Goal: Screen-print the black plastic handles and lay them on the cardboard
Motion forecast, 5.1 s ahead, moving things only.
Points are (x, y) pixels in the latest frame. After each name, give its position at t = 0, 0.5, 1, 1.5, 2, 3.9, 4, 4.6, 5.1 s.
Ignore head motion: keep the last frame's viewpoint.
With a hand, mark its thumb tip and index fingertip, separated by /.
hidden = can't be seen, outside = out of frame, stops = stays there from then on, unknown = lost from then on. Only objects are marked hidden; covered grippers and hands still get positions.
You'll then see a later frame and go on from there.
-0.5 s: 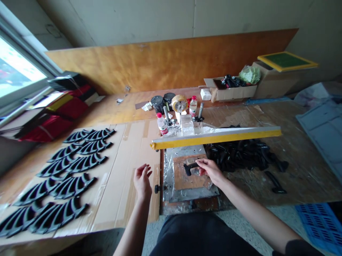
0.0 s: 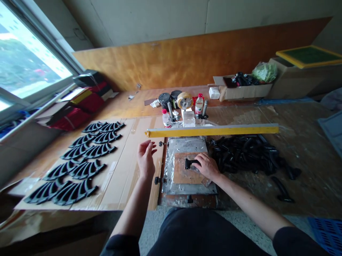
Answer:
hinged screen-printing frame: (206, 130) (199, 163) (196, 163) (196, 163) (199, 160) (198, 162) (197, 164) stops
small ink-covered squeegee: (188, 118) (188, 118) (188, 158) (184, 167) (183, 137) (183, 137) (183, 137) (184, 154) (180, 165)
black plastic handle: (191, 164) hidden hidden hidden hidden (149, 174) stops
left hand: (152, 144)/(151, 143) (167, 160)/(171, 159) (174, 169)/(172, 164) (174, 169)/(172, 164) (164, 153)/(170, 153) (166, 160)/(171, 160) (171, 168)/(172, 164) (173, 171)/(172, 165) (172, 171)/(171, 165)
right hand: (193, 164)/(193, 160) (220, 142)/(218, 140) (191, 159)/(190, 161) (195, 167)/(191, 169) (213, 124)/(212, 123) unknown

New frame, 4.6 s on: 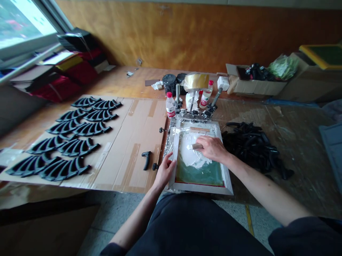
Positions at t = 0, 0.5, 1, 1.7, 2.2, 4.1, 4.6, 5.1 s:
hinged screen-printing frame: (199, 155) (199, 155) (199, 155) (199, 155) (199, 155) (199, 155) (199, 155) (205, 151)
small ink-covered squeegee: (198, 146) (190, 157) (180, 144) (191, 138) (191, 151) (197, 106) stops
black plastic handle: hidden hidden hidden hidden hidden (222, 145) (202, 150) hidden
right hand: (196, 148)/(198, 147) (196, 157)/(198, 157) (188, 143)/(189, 143) (196, 140)/(199, 137) (195, 153)/(194, 154) (224, 148)/(223, 149) (211, 153)/(203, 147) (212, 148)/(208, 146)

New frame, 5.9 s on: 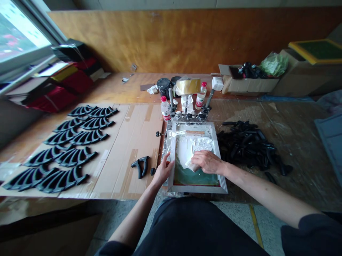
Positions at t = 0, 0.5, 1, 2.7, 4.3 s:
hinged screen-printing frame: (196, 156) (196, 156) (215, 123) (200, 157) (204, 143)
small ink-covered squeegee: (193, 164) (191, 145) (192, 109) stops
left hand: (173, 161)/(170, 154) (173, 160)/(170, 153) (161, 126)/(169, 123) (165, 153)/(169, 149) (156, 135)/(167, 136)
right hand: (197, 162)/(195, 165) (189, 149)/(186, 145) (208, 143)/(210, 145) (221, 141)/(216, 140) (221, 128)/(221, 130)

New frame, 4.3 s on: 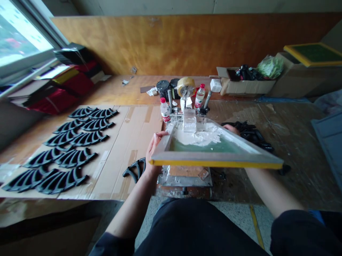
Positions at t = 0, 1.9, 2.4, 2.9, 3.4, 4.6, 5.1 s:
hinged screen-printing frame: (202, 142) (198, 156) (194, 157) (194, 157) (199, 156) (210, 123) (211, 121)
small ink-covered squeegee: (189, 121) (189, 121) (188, 144) (185, 159) (189, 109) stops
black plastic handle: hidden hidden hidden hidden hidden (221, 147) (188, 157)
left hand: (155, 135)/(166, 136) (166, 152)/(168, 149) (172, 161)/(170, 155) (172, 161)/(170, 156) (164, 149)/(169, 149) (129, 178)/(134, 185) (152, 128)/(160, 128)

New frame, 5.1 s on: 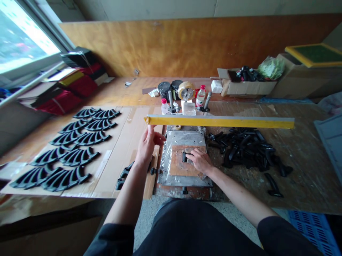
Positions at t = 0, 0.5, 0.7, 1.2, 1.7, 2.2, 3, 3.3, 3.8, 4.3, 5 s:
hinged screen-printing frame: (211, 122) (196, 157) (194, 156) (194, 156) (194, 156) (212, 130) (201, 120) stops
small ink-covered squeegee: (189, 109) (189, 109) (189, 109) (192, 163) (188, 145) (189, 113) stops
black plastic handle: (142, 165) (142, 165) (142, 165) (142, 165) (142, 165) (142, 165) (142, 165) (138, 161) (135, 158) (135, 158) (135, 109)
black plastic handle: (135, 168) (135, 168) (135, 168) (135, 168) (135, 168) (135, 168) (135, 168) (132, 167) (129, 159) (129, 158) (131, 108)
black plastic handle: (126, 173) (126, 173) (126, 173) (126, 173) (126, 173) (126, 173) (126, 173) (126, 173) (122, 159) (122, 156) (126, 106)
black plastic handle: (120, 183) (120, 183) (120, 183) (120, 183) (120, 183) (120, 183) (120, 183) (121, 177) (116, 160) (115, 158) (122, 106)
black plastic handle: (188, 157) hidden hidden hidden hidden (192, 157) (125, 194) (118, 186) (111, 165) (110, 164) (119, 108)
left hand: (152, 127)/(161, 127) (169, 159)/(168, 153) (172, 162)/(169, 155) (172, 162)/(170, 157) (172, 162)/(170, 156) (155, 120)/(166, 121) (128, 186)/(135, 188) (125, 180)/(129, 187) (118, 166)/(117, 166) (131, 167)/(129, 159) (134, 114)/(132, 111)
right hand: (191, 158)/(186, 157) (216, 139)/(215, 137) (200, 135)/(199, 125) (194, 163)/(193, 166) (186, 150)/(183, 145) (211, 136)/(212, 139) (146, 176)/(146, 173) (134, 175)/(140, 170) (133, 167)/(133, 163) (145, 141)/(143, 138) (148, 142)/(141, 136)

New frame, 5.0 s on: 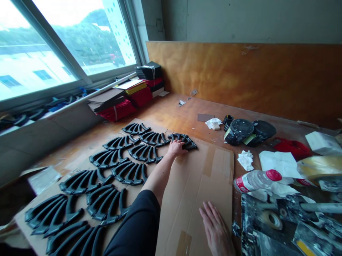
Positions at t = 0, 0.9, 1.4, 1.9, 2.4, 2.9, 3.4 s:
black plastic handle: (177, 137) (180, 143) stops
right hand: (207, 224)/(200, 209) outside unknown

